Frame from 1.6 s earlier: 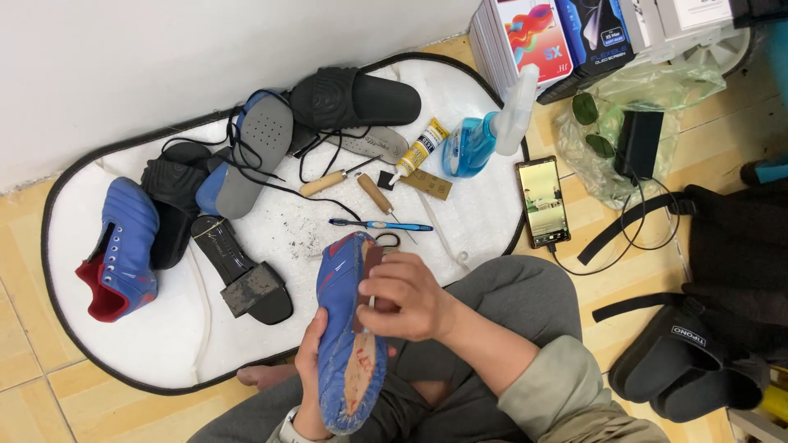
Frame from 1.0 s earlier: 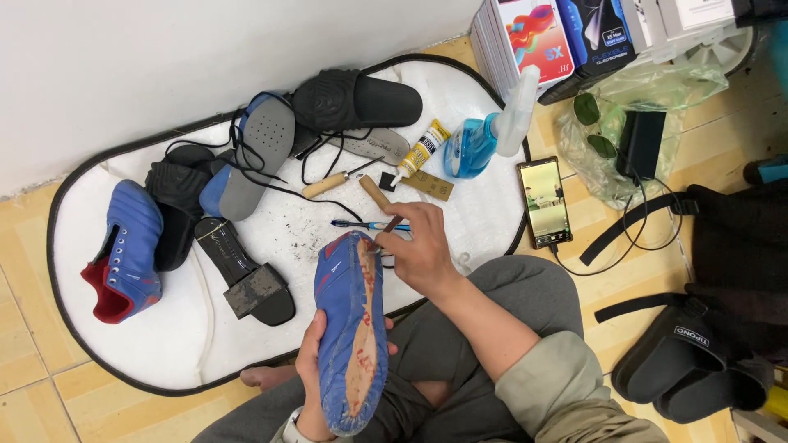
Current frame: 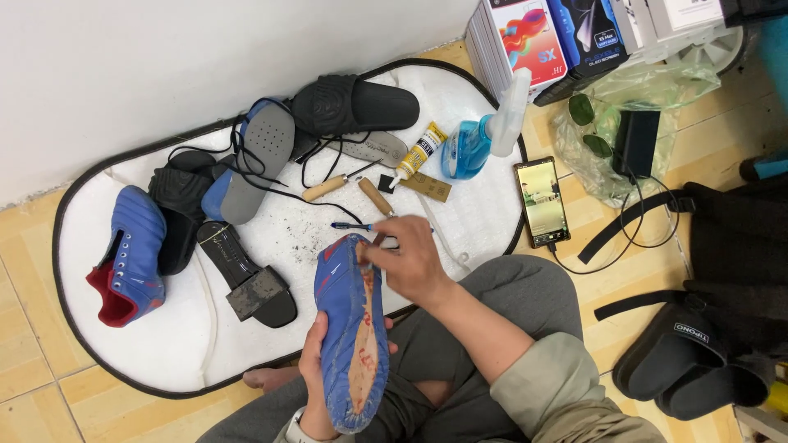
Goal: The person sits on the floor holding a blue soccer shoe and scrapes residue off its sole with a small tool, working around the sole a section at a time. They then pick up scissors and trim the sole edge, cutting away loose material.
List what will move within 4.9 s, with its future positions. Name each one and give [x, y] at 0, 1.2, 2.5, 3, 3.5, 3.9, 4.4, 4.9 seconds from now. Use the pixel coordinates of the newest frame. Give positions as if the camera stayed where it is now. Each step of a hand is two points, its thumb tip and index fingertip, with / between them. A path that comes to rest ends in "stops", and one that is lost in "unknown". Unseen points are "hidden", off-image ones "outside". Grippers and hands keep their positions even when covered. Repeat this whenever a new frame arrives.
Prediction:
small brown sanding strip: [373, 245] [390, 226] [395, 219] [366, 276] [373, 252] [372, 252] [388, 230] [368, 267]
right hand: [377, 252]/[367, 251] [400, 236]/[382, 234] [399, 228]/[386, 223] [371, 292]/[367, 291] [360, 275]/[366, 271] [365, 264]/[364, 258] [392, 243]/[376, 236] [374, 271]/[368, 271]

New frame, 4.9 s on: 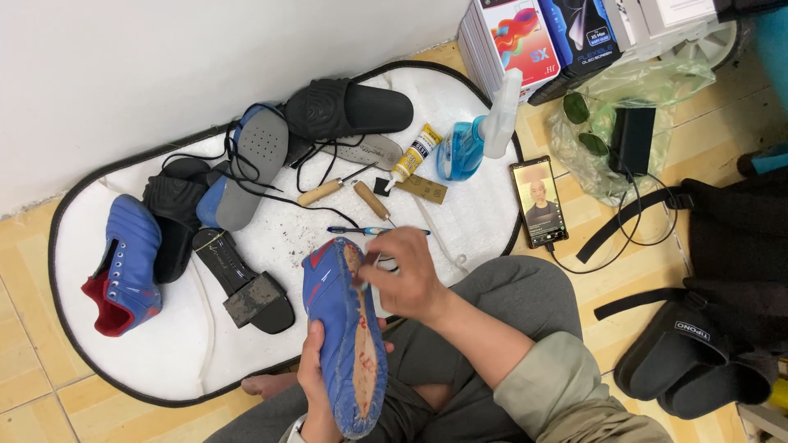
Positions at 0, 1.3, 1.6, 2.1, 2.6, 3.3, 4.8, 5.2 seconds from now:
small brown sanding strip: [364, 267] [365, 257] [358, 278] [369, 260] [361, 294] [367, 274] [561, 176] [375, 271]
left hand: [309, 319]/[358, 303] [313, 312]/[364, 296] [314, 314]/[354, 295] [311, 318]/[356, 297] [312, 315]/[364, 301] [313, 308]/[369, 309] [321, 308]/[372, 312] [320, 304]/[366, 306]
right hand: [370, 270]/[365, 271] [371, 265]/[360, 262] [362, 288]/[357, 286] [382, 265]/[365, 263] [368, 314]/[359, 310] [375, 314]/[366, 309] [564, 157]/[560, 152] [390, 281]/[380, 284]

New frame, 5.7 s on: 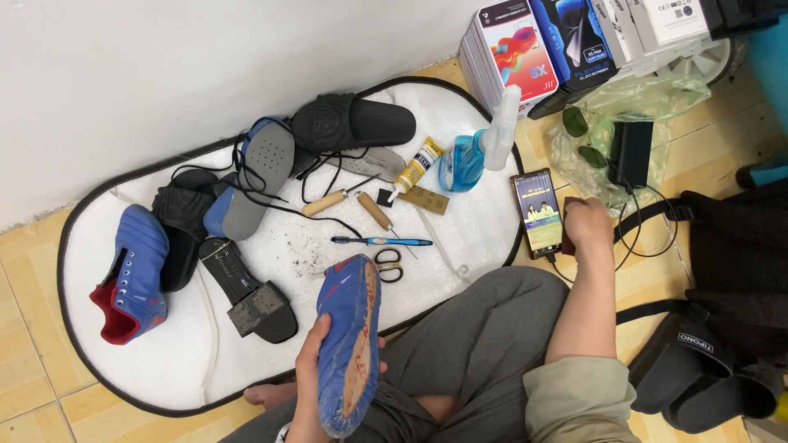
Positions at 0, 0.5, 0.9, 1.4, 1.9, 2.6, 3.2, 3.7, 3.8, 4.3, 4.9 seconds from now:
small brown sanding strip: [568, 234] [556, 223] [587, 203] [559, 226] [549, 212] [570, 212] [378, 280] [373, 303] [383, 265] [380, 280] [379, 266]
left hand: [320, 313]/[364, 318] [321, 313]/[367, 321] [323, 311]/[371, 324] [323, 312]/[367, 321] [323, 311]/[368, 319] [323, 311]/[366, 322] [328, 314]/[378, 317] [330, 315]/[376, 321] [334, 313]/[383, 322] [331, 315]/[380, 322] [330, 315]/[376, 319]
right hand: [571, 206]/[569, 203] [560, 198]/[548, 202] [608, 185]/[599, 174] [564, 197]/[553, 201] [556, 188]/[544, 188] [596, 192]/[594, 190] [377, 292]/[373, 289] [374, 309]/[374, 309] [381, 279]/[380, 277] [380, 290]/[379, 291] [378, 280]/[375, 279]

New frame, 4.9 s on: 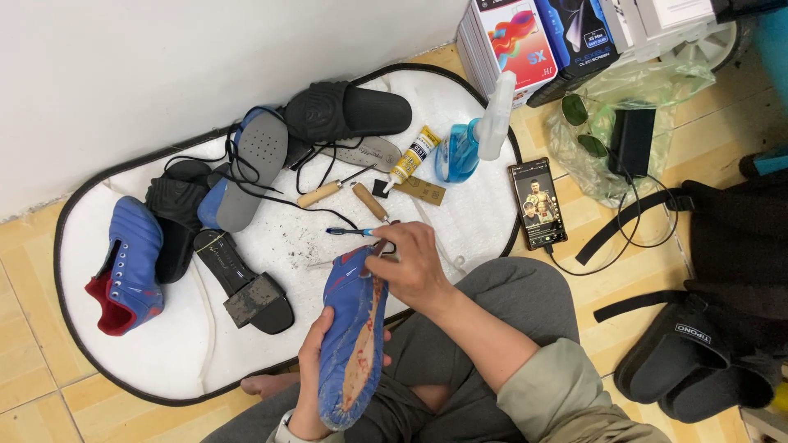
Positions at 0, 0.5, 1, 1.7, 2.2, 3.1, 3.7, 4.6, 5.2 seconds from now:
small brown sanding strip: [373, 255] [378, 265] [363, 305] [367, 291] [360, 309] [365, 281] [360, 312] [359, 303] [364, 287]
left hand: [325, 304]/[372, 307] [320, 307]/[370, 308] [316, 306]/[359, 302] [315, 309]/[359, 311] [315, 306]/[357, 303] [318, 310]/[366, 310] [312, 312]/[356, 305] [314, 308]/[359, 306] [312, 311]/[362, 313]
right hand: [372, 268]/[369, 267] [379, 275]/[372, 278] [361, 329]/[362, 332] [368, 303]/[366, 307] [355, 335]/[358, 332] [362, 298]/[364, 294] [360, 335]/[360, 335] [358, 313]/[358, 312] [362, 299]/[363, 297]

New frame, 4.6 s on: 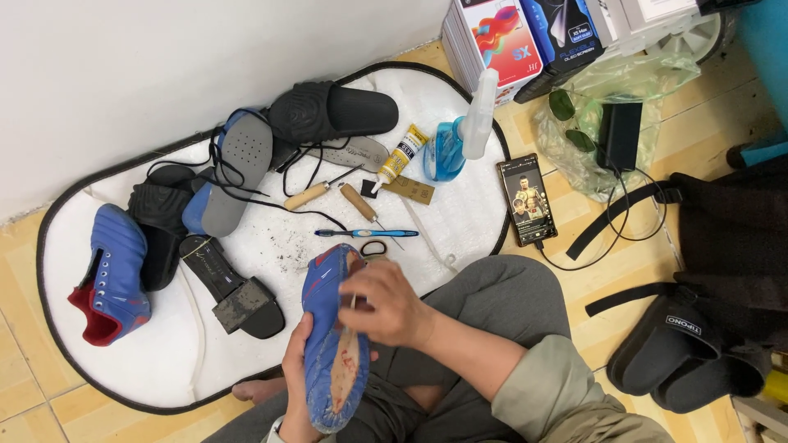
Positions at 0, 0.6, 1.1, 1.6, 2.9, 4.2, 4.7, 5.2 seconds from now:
small brown sanding strip: [347, 308] [352, 291] [346, 284] [361, 260] [348, 287] [353, 342] [347, 347] [353, 319]
right hand: [347, 317]/[346, 316] [351, 303]/[351, 301] [351, 282]/[345, 276] [365, 257]/[361, 250] [356, 282]/[353, 277] [358, 324]/[350, 331] [352, 335]/[344, 340] [365, 305]/[352, 312]

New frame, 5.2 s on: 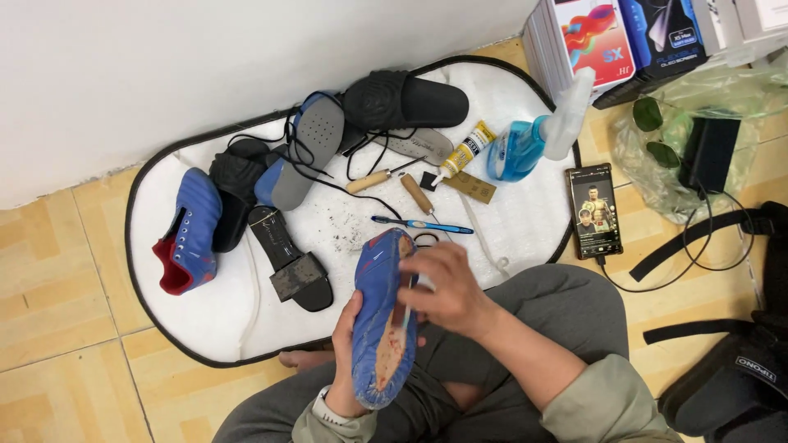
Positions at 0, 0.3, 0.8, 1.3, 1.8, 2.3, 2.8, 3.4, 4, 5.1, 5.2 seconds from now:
blue soccer shoe with stripped sole: [383, 317] [384, 321] [386, 321] [385, 321] [384, 320] [384, 320] [381, 318] [376, 315] [329, 293] [389, 247] [394, 260]
small brown sanding strip: [403, 302] [401, 318] [409, 276] [408, 285] [408, 291] [427, 239] [432, 238] [403, 280] [434, 231] [405, 283] [408, 295]
left hand: [353, 292]/[403, 286] [356, 295]/[403, 286] [356, 292]/[405, 292] [355, 295]/[404, 290] [353, 294]/[405, 290] [351, 297]/[406, 293] [345, 297]/[393, 290] [349, 297]/[365, 276] [290, 291]/[334, 254] [361, 230]/[394, 221] [379, 253]/[387, 231]
right hand: [415, 290]/[403, 294] [414, 297]/[405, 301] [419, 273]/[409, 274] [419, 275]/[409, 280] [417, 283]/[407, 286] [434, 242]/[431, 234] [431, 257]/[433, 223] [396, 309]/[394, 299] [428, 258]/[431, 256] [431, 273]/[409, 273] [425, 285]/[408, 284]

